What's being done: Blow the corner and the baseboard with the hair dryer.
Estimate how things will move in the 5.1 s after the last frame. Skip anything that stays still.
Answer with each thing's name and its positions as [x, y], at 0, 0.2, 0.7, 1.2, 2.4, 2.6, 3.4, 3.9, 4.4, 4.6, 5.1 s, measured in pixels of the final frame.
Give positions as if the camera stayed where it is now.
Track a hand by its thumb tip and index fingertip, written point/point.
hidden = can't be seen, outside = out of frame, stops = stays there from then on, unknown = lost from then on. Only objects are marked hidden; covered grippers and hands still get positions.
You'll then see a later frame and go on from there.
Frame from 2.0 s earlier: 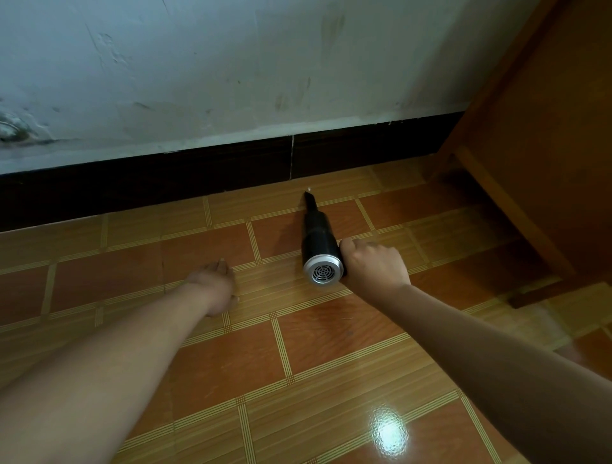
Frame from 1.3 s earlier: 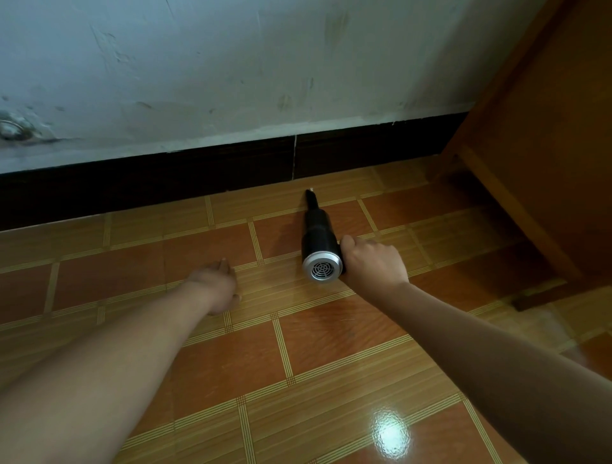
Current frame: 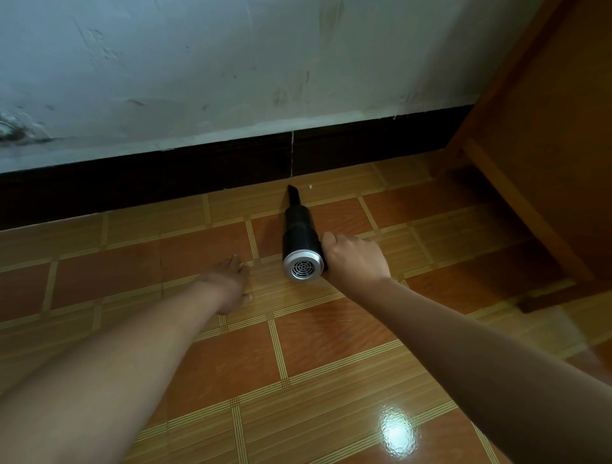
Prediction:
black handheld blower with narrow nozzle (hair dryer): [301, 238] [314, 241] [318, 236] [316, 231] [269, 234] [266, 233] [297, 225] [337, 218] [353, 217] [361, 215] [377, 206]
left hand: [253, 290]/[246, 257] [254, 289]/[244, 256] [253, 290]/[244, 256] [252, 289]/[243, 255] [250, 290]/[245, 255] [250, 291]/[246, 255] [250, 288]/[246, 255] [273, 281]/[280, 248] [284, 275]/[292, 251] stops
right hand: [319, 253]/[327, 244] [333, 254]/[340, 247] [331, 251]/[340, 241] [331, 247]/[339, 237] [289, 249]/[295, 237] [285, 247]/[292, 234] [312, 239]/[320, 228] [348, 237]/[359, 229] [367, 242]/[375, 230] [374, 240]/[383, 229] [389, 229]/[398, 222]

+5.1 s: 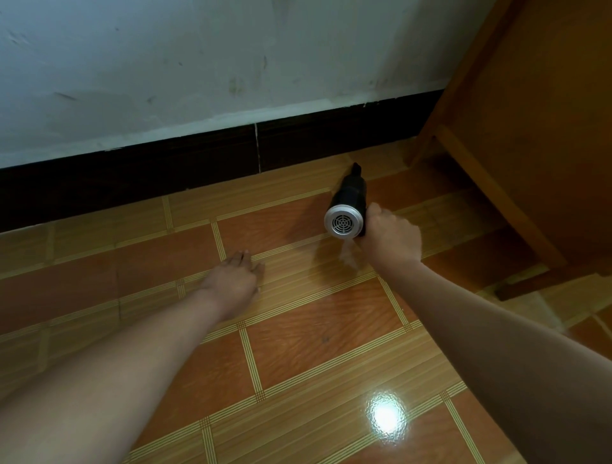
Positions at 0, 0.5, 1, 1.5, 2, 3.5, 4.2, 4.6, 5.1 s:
black handheld blower with narrow nozzle (hair dryer): [349, 201] [344, 198] [343, 196] [340, 197] [337, 198] [282, 220] [256, 228] [253, 230] [219, 233]
left hand: [259, 281]/[263, 253] [261, 279]/[263, 253] [259, 279]/[264, 251] [260, 278]/[264, 252] [260, 278]/[264, 252] [226, 289]/[230, 256] [204, 295]/[208, 260] [196, 299]/[204, 263] [171, 302]/[175, 267]
right hand: [362, 225]/[371, 217] [359, 222]/[368, 213] [358, 223]/[366, 208] [357, 226]/[363, 208] [355, 227]/[358, 207] [299, 244]/[305, 223] [274, 251]/[278, 232] [272, 254]/[272, 234] [240, 254]/[239, 233]

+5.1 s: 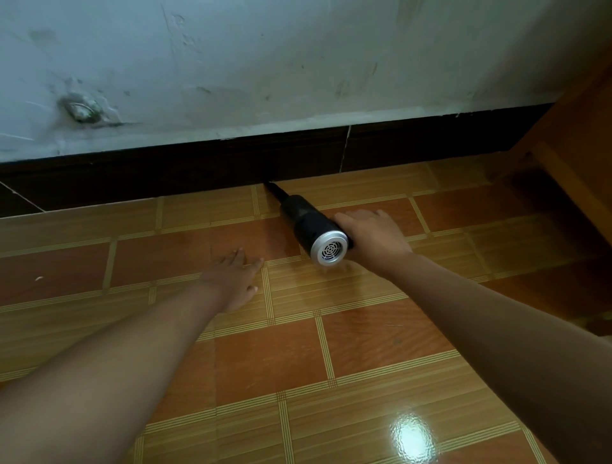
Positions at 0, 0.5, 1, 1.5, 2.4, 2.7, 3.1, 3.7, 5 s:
black handheld blower with narrow nozzle (hair dryer): [313, 224] [317, 223] [345, 222] [381, 220] [412, 213] [428, 207] [437, 205] [447, 204] [475, 203]
left hand: [258, 281]/[262, 250] [259, 281]/[262, 250] [266, 275]/[269, 246] [312, 275]/[321, 248] [319, 273]/[323, 248] [332, 267]/[326, 247] [358, 270]/[355, 238] stops
right hand: [331, 246]/[330, 226] [335, 245]/[331, 223] [362, 251]/[362, 228] [391, 252]/[398, 228] [425, 239]/[432, 225] [441, 234]/[449, 223] [454, 232]/[459, 218] [461, 232]/[469, 216] [463, 233]/[476, 227]

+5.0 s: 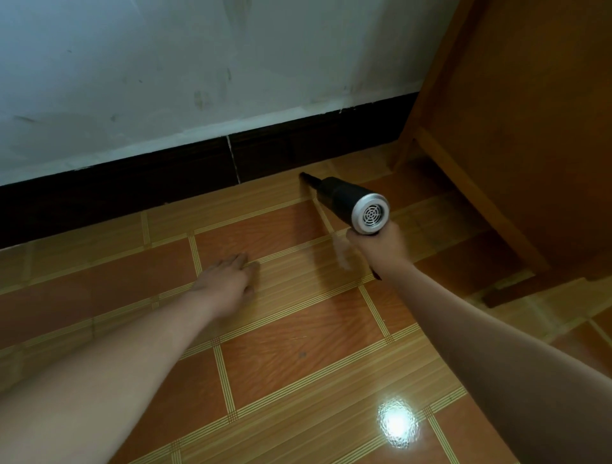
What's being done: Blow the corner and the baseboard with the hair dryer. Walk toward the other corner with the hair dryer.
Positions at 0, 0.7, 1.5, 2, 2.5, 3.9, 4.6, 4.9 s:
black handheld blower with narrow nozzle (hair dryer): [350, 201] [378, 199] hidden hidden hidden hidden hidden hidden
right hand: [345, 232]/[355, 225] [377, 201]/[368, 222] unknown

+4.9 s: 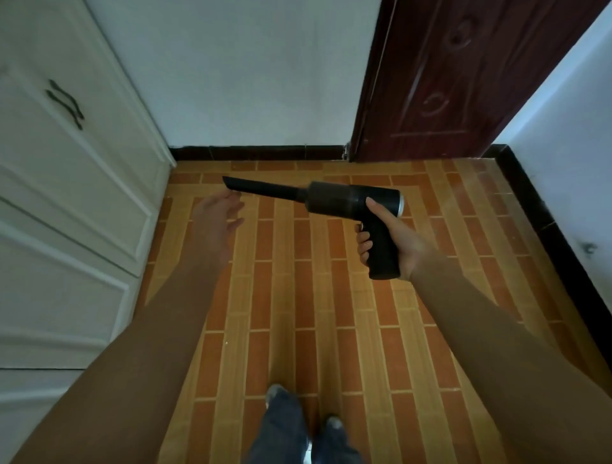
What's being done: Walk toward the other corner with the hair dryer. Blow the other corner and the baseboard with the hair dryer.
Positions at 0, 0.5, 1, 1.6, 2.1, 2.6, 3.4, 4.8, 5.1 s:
black handheld blower with narrow nozzle (hair dryer): [353, 202] [328, 156] [343, 85] [333, 39] [318, 17] [322, 22] [309, 105] [317, 176] [315, 176]
left hand: [238, 199]/[237, 187] [227, 159]/[228, 149] [262, 92]/[263, 85] [268, 49]/[270, 44] [258, 26]/[262, 15] [265, 34]/[270, 23] [267, 101]/[272, 97] [290, 189]/[290, 178] [290, 189]/[291, 178]
right hand: [360, 202]/[356, 229] [334, 156]/[331, 181] [348, 84]/[346, 104] [336, 39]/[335, 55] [321, 17]/[318, 31] [325, 22]/[323, 33] [310, 105]/[307, 113] [316, 177]/[314, 182] [315, 176]/[313, 182]

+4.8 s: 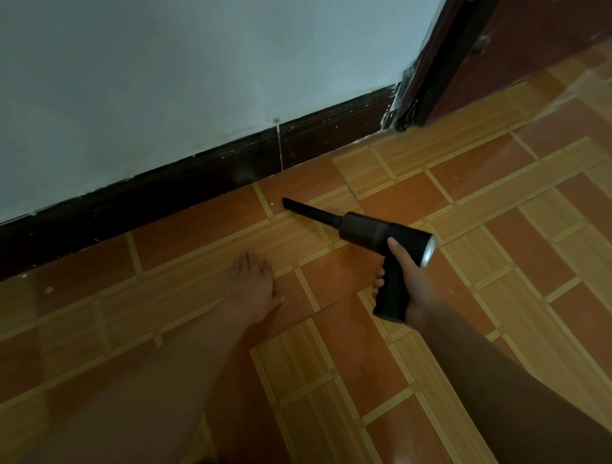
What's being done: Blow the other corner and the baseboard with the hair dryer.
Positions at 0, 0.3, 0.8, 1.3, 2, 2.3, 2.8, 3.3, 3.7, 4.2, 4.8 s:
black handheld blower with narrow nozzle (hair dryer): [381, 236] [371, 235] [367, 233] [361, 229] [361, 216] [369, 207] [406, 194] [411, 192] [404, 191] [396, 191] [372, 197]
left hand: [283, 292]/[265, 252] [282, 293]/[265, 250] [285, 291]/[265, 250] [284, 290]/[267, 251] [286, 285]/[270, 247] [297, 277]/[285, 237] [311, 265]/[296, 227] [312, 265]/[296, 227] [310, 266]/[296, 228] [294, 267]/[274, 230] [274, 275]/[252, 239]
right hand: [382, 243]/[377, 263] [374, 241]/[371, 262] [369, 239]/[366, 260] [362, 237]/[364, 258] [358, 230]/[362, 240] [365, 219]/[369, 229] [395, 202]/[395, 214] [400, 200]/[402, 210] [393, 196]/[396, 208] [386, 198]/[391, 208] [364, 208]/[368, 216]

